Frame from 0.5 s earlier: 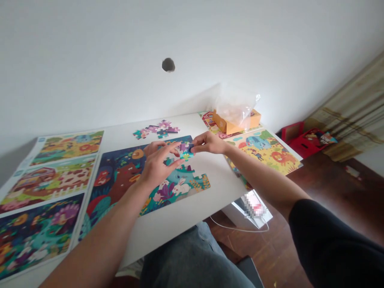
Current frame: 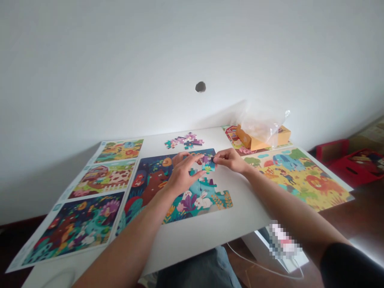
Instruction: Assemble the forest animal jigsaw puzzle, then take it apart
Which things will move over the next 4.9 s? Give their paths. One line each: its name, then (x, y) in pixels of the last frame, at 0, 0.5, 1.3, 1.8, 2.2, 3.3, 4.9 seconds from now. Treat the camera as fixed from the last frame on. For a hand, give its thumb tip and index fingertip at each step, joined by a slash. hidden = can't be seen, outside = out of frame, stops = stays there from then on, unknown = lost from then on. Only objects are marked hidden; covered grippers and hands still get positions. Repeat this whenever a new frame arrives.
purple and navy flower puzzle piece: (208, 162) (207, 160) (212, 149) (221, 178) (220, 180) stops
left hand: (203, 170)/(203, 156) (202, 168)/(201, 155) (203, 179)/(207, 162) (204, 179)/(212, 175) (206, 184)/(213, 187) (200, 185)/(217, 192) (203, 183)/(219, 188)
right hand: (214, 162)/(215, 166) (215, 162)/(211, 155) (214, 158)/(212, 143) (227, 189)/(221, 175) (225, 191)/(220, 177) (229, 201)/(224, 191) (269, 232)/(278, 227)

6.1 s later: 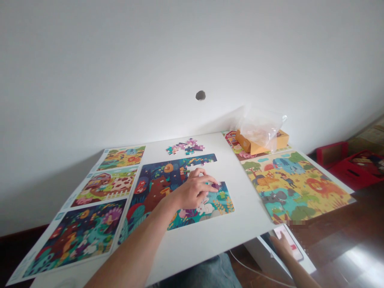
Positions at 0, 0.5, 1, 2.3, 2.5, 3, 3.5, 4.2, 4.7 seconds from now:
teal and pink puzzle piece: (171, 150) (171, 150) (171, 150) (171, 147) (186, 150) (189, 157) (188, 157) (186, 153) (185, 154)
left hand: (205, 190)/(219, 194) (206, 191)/(219, 194) (206, 187)/(216, 190) (183, 172)/(184, 163) (182, 169)/(182, 158) (188, 165)/(185, 153) (191, 166)/(183, 158) (188, 164)/(182, 157) (188, 164)/(183, 157)
right hand: (271, 235)/(276, 230) (272, 235)/(276, 229) (257, 269)/(250, 271) (175, 151)/(176, 144) (188, 151)/(192, 148) (194, 153)/(195, 155) (193, 155)/(193, 153) (194, 155)/(194, 149) (194, 154)/(194, 149)

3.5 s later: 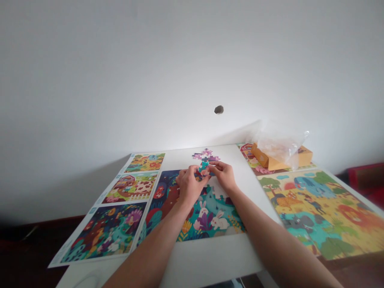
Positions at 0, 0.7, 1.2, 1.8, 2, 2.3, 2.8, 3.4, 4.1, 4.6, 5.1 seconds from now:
teal and pink puzzle piece: (205, 167) (204, 163) (203, 164) (202, 164) (203, 163) (222, 156) (230, 157) (223, 160) stops
left hand: (207, 176)/(199, 168) (204, 174)/(199, 166) (204, 174)/(200, 167) (203, 173)/(200, 166) (199, 173)/(199, 165) (193, 182)/(197, 173) (194, 184)/(199, 175) (195, 184)/(202, 174) (194, 182)/(200, 173) (202, 175)/(199, 162) (202, 172)/(200, 162)
right hand: (210, 166)/(209, 164) (211, 165)/(211, 160) (211, 164)/(210, 160) (209, 168)/(209, 157) (211, 166)/(212, 155) (227, 160)/(229, 155) (235, 160)/(235, 159) (207, 173)/(206, 163) (206, 164)/(213, 161) (211, 167)/(213, 165) (212, 165)/(210, 161)

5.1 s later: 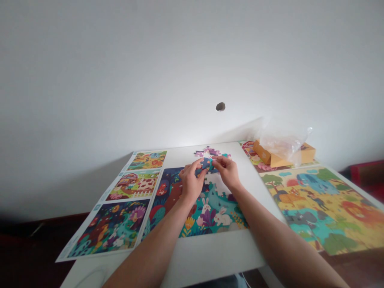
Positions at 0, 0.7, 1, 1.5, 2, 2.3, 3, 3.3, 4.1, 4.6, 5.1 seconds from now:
left hand: (204, 169)/(202, 159) (202, 167)/(198, 158) (203, 168)/(200, 159) (204, 168)/(200, 159) (204, 168)/(199, 160) (204, 168)/(199, 160) (203, 168)/(199, 160) (204, 168)/(199, 160) (205, 170)/(204, 161) (204, 170)/(204, 161) (194, 170)/(198, 160)
right hand: (214, 162)/(212, 158) (230, 155)/(229, 154) (231, 156)/(229, 155) (233, 157)/(231, 154) (233, 156)/(232, 153) (234, 157)/(232, 152) (234, 156)/(233, 152) (234, 157)/(232, 152) (216, 161)/(215, 159) (216, 161)/(216, 159) (219, 158)/(219, 157)

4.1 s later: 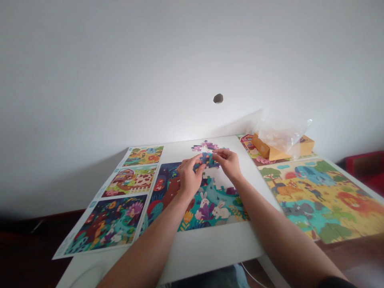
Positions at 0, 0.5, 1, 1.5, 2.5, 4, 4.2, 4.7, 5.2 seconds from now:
blue and teal puzzle piece: (208, 158) (208, 158) (211, 153) (216, 148) (210, 160) (206, 163) (208, 160) (207, 161) (209, 159)
left hand: (203, 164)/(202, 155) (202, 164)/(201, 155) (192, 165)/(195, 154) (192, 173)/(199, 169) (204, 166)/(203, 156) (202, 162)/(203, 159) (202, 162)/(202, 158) (202, 163)/(203, 159) (199, 161)/(204, 156)
right hand: (214, 155)/(213, 153) (214, 155)/(214, 153) (217, 152)/(217, 151) (224, 148)/(224, 147) (215, 158)/(215, 156) (211, 162)/(210, 160) (211, 161)/(212, 160) (211, 161)/(211, 160) (213, 158)/(213, 158)

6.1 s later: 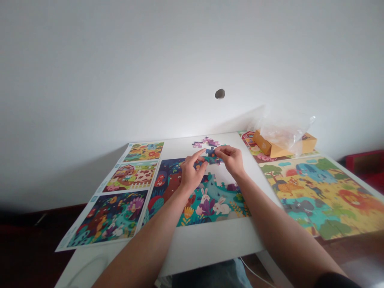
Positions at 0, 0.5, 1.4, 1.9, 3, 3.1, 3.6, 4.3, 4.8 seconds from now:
blue and teal puzzle piece: (211, 154) (211, 155) (207, 165) stops
left hand: (206, 162)/(205, 149) (202, 163)/(205, 150) (196, 169)/(205, 161) (200, 166)/(204, 163) (206, 170)/(209, 171) (206, 170)/(209, 171) (199, 167)/(203, 164) (198, 167)/(202, 165) (200, 167)/(203, 167)
right hand: (216, 151)/(215, 152) (218, 151)/(215, 153) (213, 162)/(213, 163) (213, 163)/(213, 164) (214, 165)/(209, 163) (213, 166)/(208, 163) (212, 166)/(208, 163) (208, 168)/(208, 162) (206, 169)/(209, 163)

